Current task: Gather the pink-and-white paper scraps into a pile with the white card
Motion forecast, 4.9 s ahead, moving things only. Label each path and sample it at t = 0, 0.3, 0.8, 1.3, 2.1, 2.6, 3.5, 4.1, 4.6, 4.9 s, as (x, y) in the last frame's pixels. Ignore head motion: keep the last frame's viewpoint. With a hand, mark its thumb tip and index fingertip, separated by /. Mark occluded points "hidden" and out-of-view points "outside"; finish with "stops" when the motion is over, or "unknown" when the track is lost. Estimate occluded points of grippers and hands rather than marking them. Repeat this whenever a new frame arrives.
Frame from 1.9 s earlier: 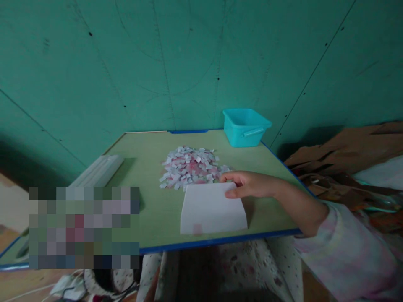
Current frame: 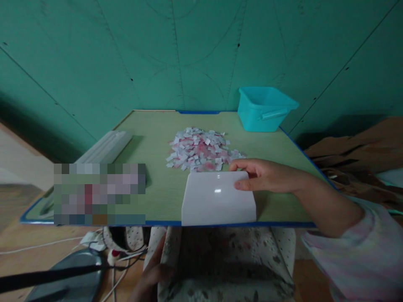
glossy white card: (219, 198) (219, 166) (240, 144) (238, 154) (237, 154) (240, 146) (232, 153) (229, 170) (231, 169) (230, 163)
left hand: (175, 273)/(173, 229) (173, 273)/(173, 231) (174, 279)/(172, 231) (173, 275)/(180, 234) (175, 277)/(179, 232) stops
right hand: (236, 187)/(232, 182) (237, 158)/(235, 153) (255, 133)/(254, 133) (247, 140)/(247, 139) (246, 141)/(247, 140) (253, 134)/(254, 135) (243, 143)/(244, 144) (239, 153)/(238, 152) (238, 152)/(238, 152) (240, 149)/(239, 147)

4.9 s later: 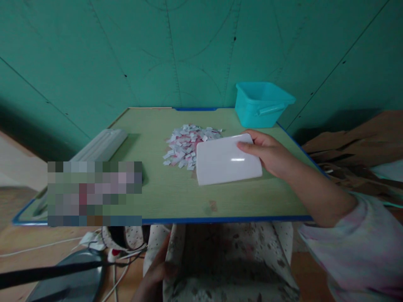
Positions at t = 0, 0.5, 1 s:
glossy white card: (228, 159) (223, 165) (211, 179)
right hand: (238, 145)/(236, 143) (233, 155)/(233, 151) (224, 173)/(225, 167)

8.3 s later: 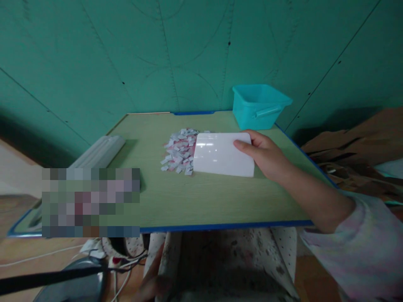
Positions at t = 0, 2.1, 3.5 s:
glossy white card: (224, 154) (212, 188) (215, 186)
right hand: (234, 144)/(234, 145) (222, 177)/(216, 169) (227, 176)/(219, 169)

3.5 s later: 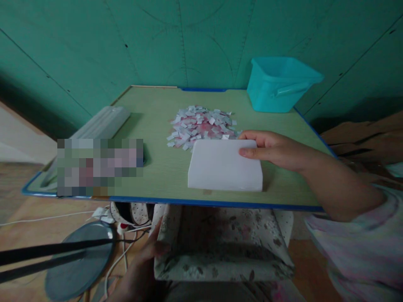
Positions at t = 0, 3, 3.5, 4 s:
glossy white card: (225, 165) (260, 108) (252, 123) (246, 134)
right hand: (239, 154)/(230, 148) (300, 87)/(280, 92) (281, 98)/(274, 114) (271, 104)/(273, 122)

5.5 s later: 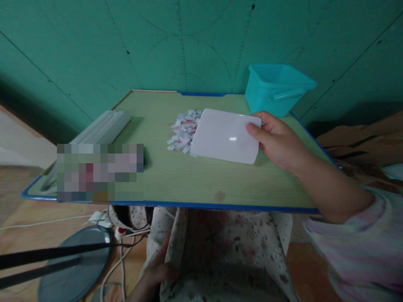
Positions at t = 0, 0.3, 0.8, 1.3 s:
glossy white card: (226, 137) (222, 147) (218, 161) (214, 166)
floral fabric bin: (228, 255) (228, 255) (225, 253) (217, 240)
left hand: (167, 253)/(168, 253) (162, 253)/(165, 250) (163, 249)/(165, 244) (166, 244)/(167, 232)
right hand: (246, 125)/(245, 123) (239, 134)/(237, 133) (233, 148)/(235, 146) (230, 160)/(230, 153)

